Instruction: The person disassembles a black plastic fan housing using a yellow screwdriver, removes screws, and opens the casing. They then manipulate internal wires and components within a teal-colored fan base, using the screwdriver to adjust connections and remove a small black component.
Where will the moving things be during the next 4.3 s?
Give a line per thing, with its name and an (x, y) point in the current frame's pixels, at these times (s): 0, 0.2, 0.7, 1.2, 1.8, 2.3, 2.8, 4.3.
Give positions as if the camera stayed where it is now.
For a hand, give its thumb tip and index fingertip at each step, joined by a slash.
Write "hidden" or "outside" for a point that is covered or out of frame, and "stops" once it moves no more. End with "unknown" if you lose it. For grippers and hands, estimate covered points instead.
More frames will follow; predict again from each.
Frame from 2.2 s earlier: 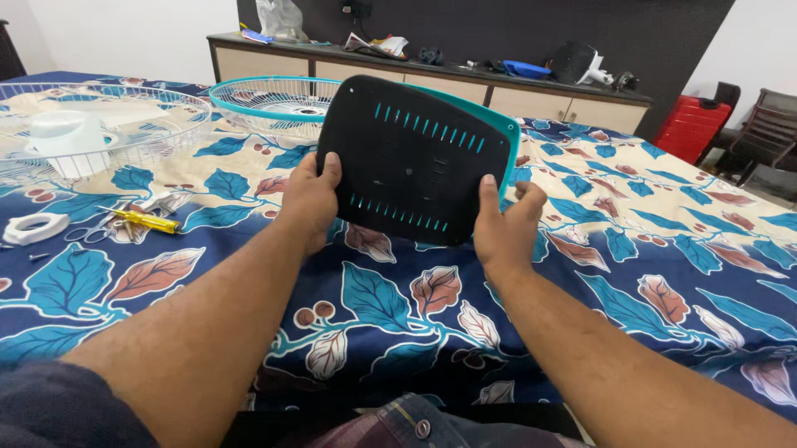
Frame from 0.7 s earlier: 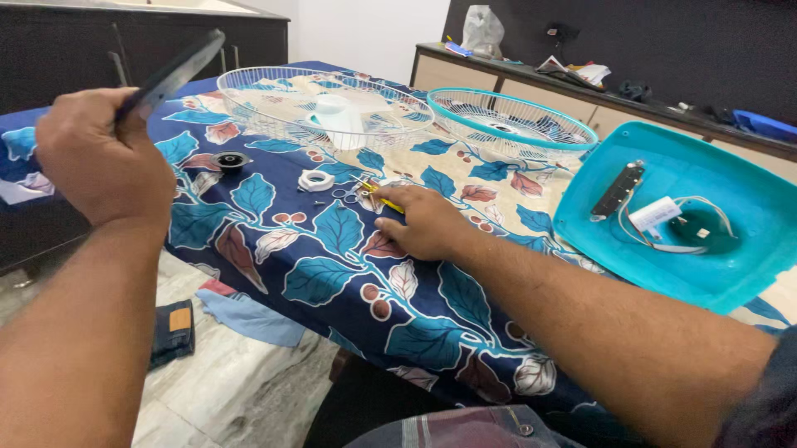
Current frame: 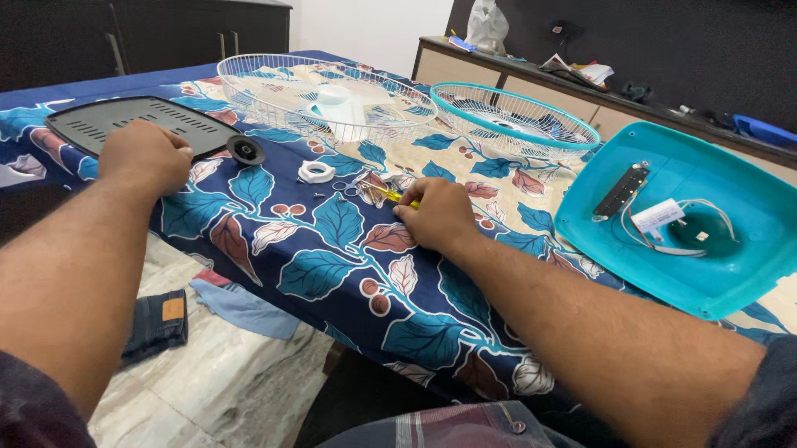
black slotted base cover: (139, 124) (122, 127) (122, 127) hidden hidden hidden hidden hidden
yellow screwdriver: (394, 197) (407, 190) (484, 209) (603, 234) (628, 247) (638, 250) (648, 249) (654, 252)
left hand: (187, 154)/(186, 146) (216, 140)/(207, 131) (491, 198)/(489, 212) (587, 249)/(588, 232) (610, 257)/(615, 235) (627, 257)/(623, 243) (636, 253)/(632, 241) (642, 259)/(621, 277)
right hand: (396, 211)/(404, 206) (410, 199)/(421, 197) (484, 208)/(485, 214) (579, 265)/(575, 260) (731, 260)/(739, 253) (731, 265)/(740, 256) (732, 267)/(743, 257) (729, 268)/(750, 254)

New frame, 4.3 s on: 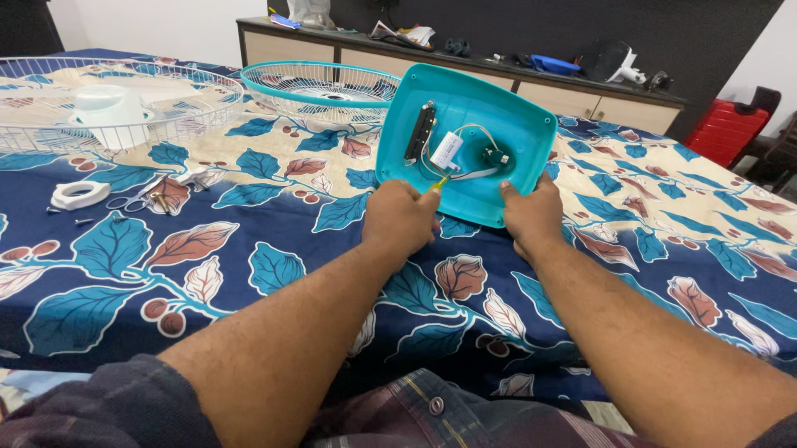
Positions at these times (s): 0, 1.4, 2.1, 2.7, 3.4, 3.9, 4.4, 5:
yellow screwdriver: (440, 184) (420, 181) (426, 181) (429, 184) (425, 185) (425, 185) (419, 188) (418, 180)
left hand: (434, 194)/(426, 214) (422, 187)/(403, 174) (435, 183)/(412, 183) (435, 194)/(422, 179) (441, 186)/(412, 177) (434, 186)/(408, 183) (430, 185)/(406, 185) (418, 181)/(404, 176)
right hand: (503, 183)/(516, 169) (503, 184)/(515, 169) (469, 173)/(480, 180) (446, 168)/(427, 178) (444, 156)/(408, 174) (442, 166)/(420, 174) (440, 170)/(421, 178) (426, 180)/(411, 184)

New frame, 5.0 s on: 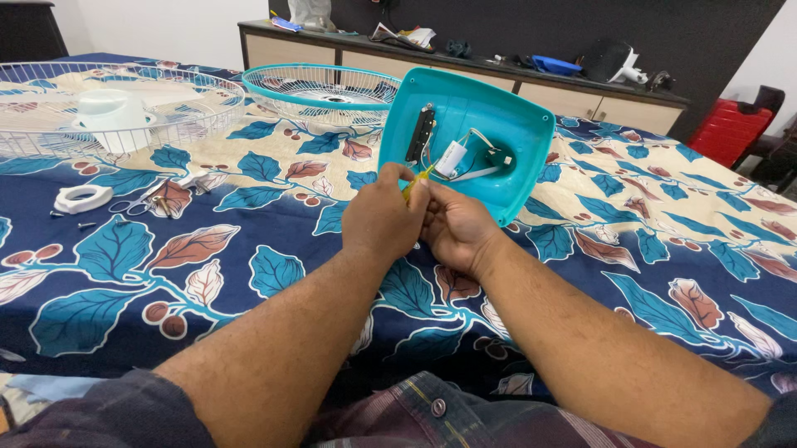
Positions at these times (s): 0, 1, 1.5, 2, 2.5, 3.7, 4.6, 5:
yellow screwdriver: (418, 180) (395, 158) (392, 158) (327, 145) (347, 151) (300, 207) stops
white cylindrical capacitor: (451, 158) (415, 187) (411, 211) hidden hidden hidden (340, 204) hidden
bundle of thin fan wires: (458, 178) (433, 178) (431, 180) (433, 178) (437, 182) (418, 187) stops
left hand: (418, 182)/(405, 177) (418, 184)/(391, 166) (392, 172)/(379, 182) (345, 158)/(338, 168) (348, 182)/(328, 164) (403, 210)/(395, 202) (237, 188)/(212, 175) (398, 210)/(395, 207)
right hand: (426, 180)/(412, 184) (435, 180)/(439, 182) (432, 195)/(438, 181) (421, 198)/(436, 197) (395, 227)/(403, 220) (388, 206)/(411, 172) (403, 208)/(406, 192) (403, 203)/(403, 197)

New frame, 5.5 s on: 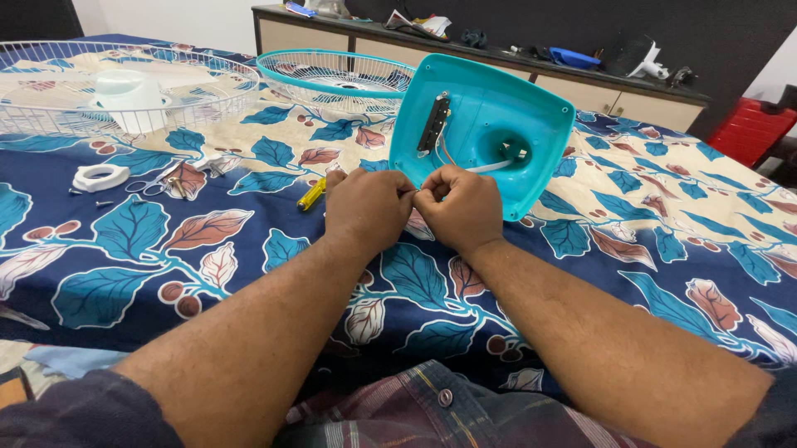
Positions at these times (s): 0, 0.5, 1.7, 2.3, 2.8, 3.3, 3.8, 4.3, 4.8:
left hand: (410, 195)/(407, 198) (408, 189)/(404, 195) (420, 195)/(426, 168) (419, 195)/(415, 194) (424, 202)/(418, 199) (427, 199)/(416, 197) (427, 203)/(417, 199) (427, 218)/(408, 149) (395, 205)/(389, 199)
right hand: (425, 191)/(430, 191) (420, 188)/(421, 192) (433, 190)/(429, 196) (444, 184)/(443, 184) (433, 182)/(437, 195) (429, 189)/(433, 195) (448, 167)/(447, 193) (474, 156)/(450, 198) (460, 156)/(457, 185)

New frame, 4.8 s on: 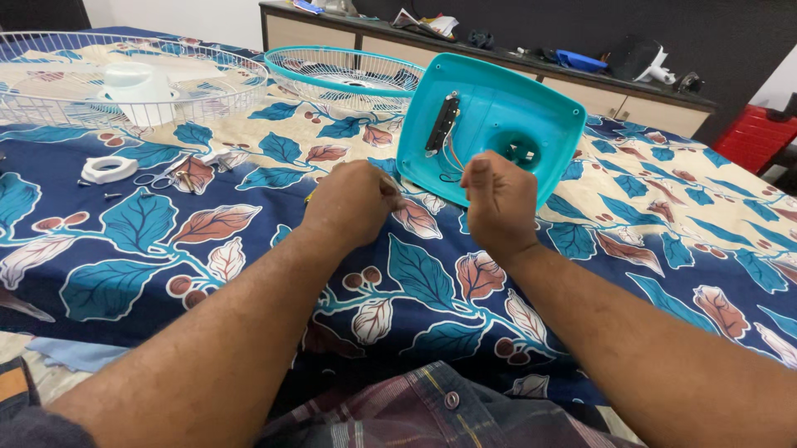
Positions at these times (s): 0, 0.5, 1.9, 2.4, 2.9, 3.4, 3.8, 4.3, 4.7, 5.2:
yellow screwdriver: (310, 197) (310, 197) (310, 197) (310, 197) (310, 197) (340, 170) (331, 158) (343, 153) (347, 149) (395, 150)
teal fan base: (491, 133) (491, 133) (491, 133) (491, 133) (491, 133) (491, 133) (491, 133) (485, 140) (505, 140) (513, 129)
white cylindrical capacitor: hidden (303, 184) (132, 148) (121, 149) stops
left hand: (404, 205)/(398, 199) (258, 147)/(261, 148) (83, 183)/(68, 179) (74, 161)/(61, 164) (203, 126)/(199, 122) (336, 179)/(313, 150) (319, 174)/(317, 154) (326, 147)/(319, 134) (337, 156)/(329, 143) (391, 168)/(379, 148)
right hand: (472, 157)/(467, 186) (290, 197)/(292, 165) (155, 165)/(133, 143) (237, 178)/(232, 160) (354, 169)/(350, 157) (466, 184)/(473, 160) (481, 174)/(501, 141) (549, 156)/(542, 167) (559, 160)/(556, 163) (554, 128)/(577, 124)

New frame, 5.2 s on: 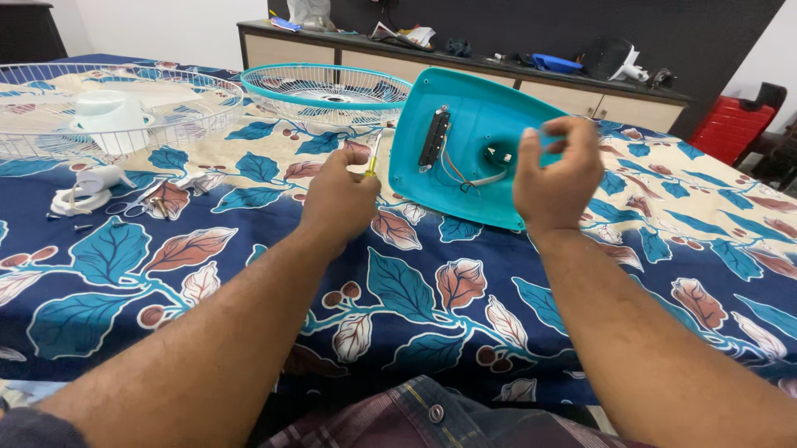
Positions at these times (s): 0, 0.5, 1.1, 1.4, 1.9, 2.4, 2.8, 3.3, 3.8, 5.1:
yellow screwdriver: (371, 167) hidden hidden hidden hidden (363, 193) stops
bundle of thin fan wires: (467, 183) (449, 171) (448, 167) (452, 164) (453, 160) (452, 160) (452, 160) (452, 180) (452, 186) (451, 192)
left hand: (371, 182)/(359, 163) (365, 204)/(347, 184) (435, 157)/(431, 164) (449, 156)/(442, 157) (447, 154)/(445, 155) (446, 152)/(446, 154) (450, 152)/(446, 160) (441, 188)/(437, 188) (432, 203)/(430, 202) (423, 226)/(442, 225)
right hand: (527, 136)/(548, 131) (440, 149)/(448, 148) (439, 145)/(441, 153) (444, 143)/(441, 147) (458, 134)/(457, 141) (453, 130)/(454, 129) (457, 128)/(450, 131) (460, 157)/(456, 176) (471, 171)/(470, 201) (470, 149)/(462, 165)

